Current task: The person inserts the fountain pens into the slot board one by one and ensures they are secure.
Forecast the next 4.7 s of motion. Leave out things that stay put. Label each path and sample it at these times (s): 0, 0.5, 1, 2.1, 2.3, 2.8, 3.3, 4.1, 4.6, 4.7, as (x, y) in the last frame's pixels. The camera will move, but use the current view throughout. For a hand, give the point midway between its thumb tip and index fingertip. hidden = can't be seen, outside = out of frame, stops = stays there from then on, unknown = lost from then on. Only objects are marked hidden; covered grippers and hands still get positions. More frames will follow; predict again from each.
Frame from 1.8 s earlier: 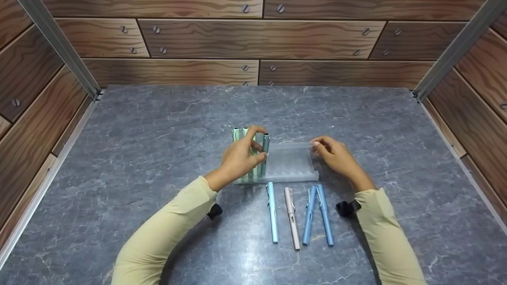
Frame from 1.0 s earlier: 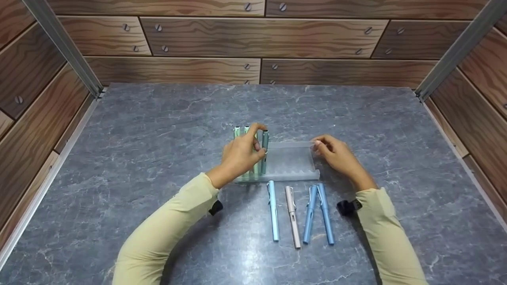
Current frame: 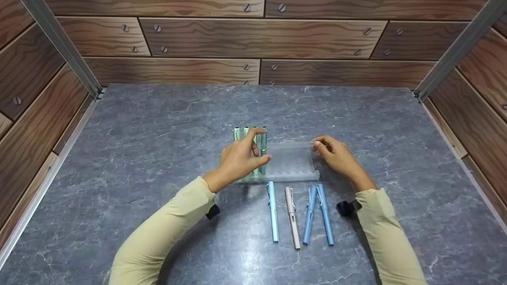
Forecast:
left hand: (277, 148) (280, 166) (281, 189) (279, 196) (278, 197) (278, 197) (278, 199) (279, 192) (279, 187) (279, 187)

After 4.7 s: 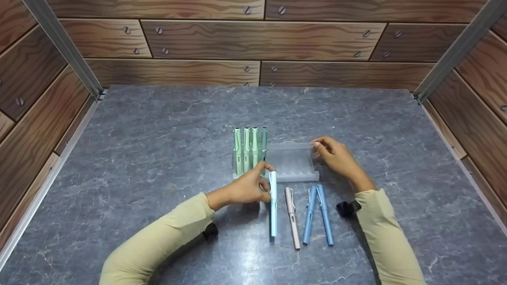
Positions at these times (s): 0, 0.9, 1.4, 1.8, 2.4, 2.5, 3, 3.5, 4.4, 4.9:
light blue fountain pen: (273, 204) (273, 187) (272, 174) (272, 165) (270, 158) (270, 157) (271, 153) (272, 155) (272, 152) (272, 150)
left hand: (279, 187) (278, 172) (277, 161) (277, 154) (276, 148) (276, 147) (277, 144) (280, 147) (283, 147) (292, 168)

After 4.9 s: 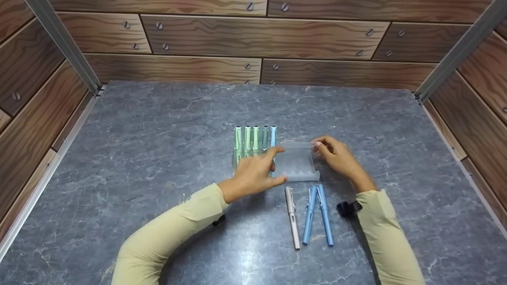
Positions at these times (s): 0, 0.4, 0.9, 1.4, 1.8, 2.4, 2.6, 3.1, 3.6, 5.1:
beige fountain pen: (292, 218) (292, 218) (292, 218) (293, 218) (293, 218) (289, 218) (288, 218) (291, 215) (290, 196) (280, 153)
left hand: (293, 167) (298, 188) (303, 198) (301, 202) (300, 202) (297, 203) (296, 203) (299, 200) (302, 183) (286, 143)

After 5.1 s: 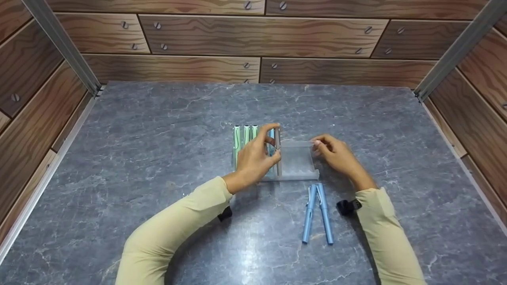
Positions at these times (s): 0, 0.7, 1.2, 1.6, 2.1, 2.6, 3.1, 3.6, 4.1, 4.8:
left hand: (285, 142) (289, 144) (292, 147) (295, 146) (293, 145) (294, 144) (293, 143) (290, 143) (299, 153) (319, 187)

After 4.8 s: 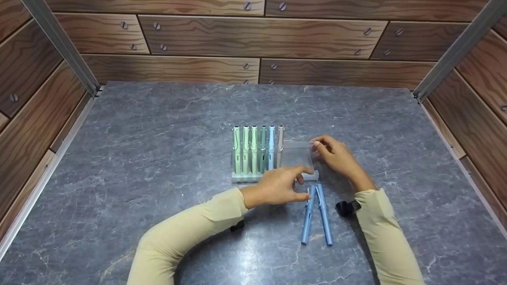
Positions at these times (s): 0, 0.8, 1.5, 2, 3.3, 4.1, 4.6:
blue fountain pen: (308, 215) (308, 215) (309, 215) (312, 216) (295, 200) (296, 176) (290, 162)
left hand: (318, 188) (316, 199) (316, 198) (315, 199) (303, 184) (301, 159) (298, 147)

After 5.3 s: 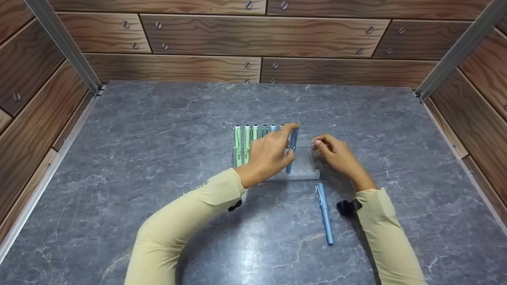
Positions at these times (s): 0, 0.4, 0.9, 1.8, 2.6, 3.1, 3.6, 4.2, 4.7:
left hand: (300, 142) (301, 143) (298, 144) (298, 142) (313, 160) (325, 182) (329, 195) (327, 198) (327, 198)

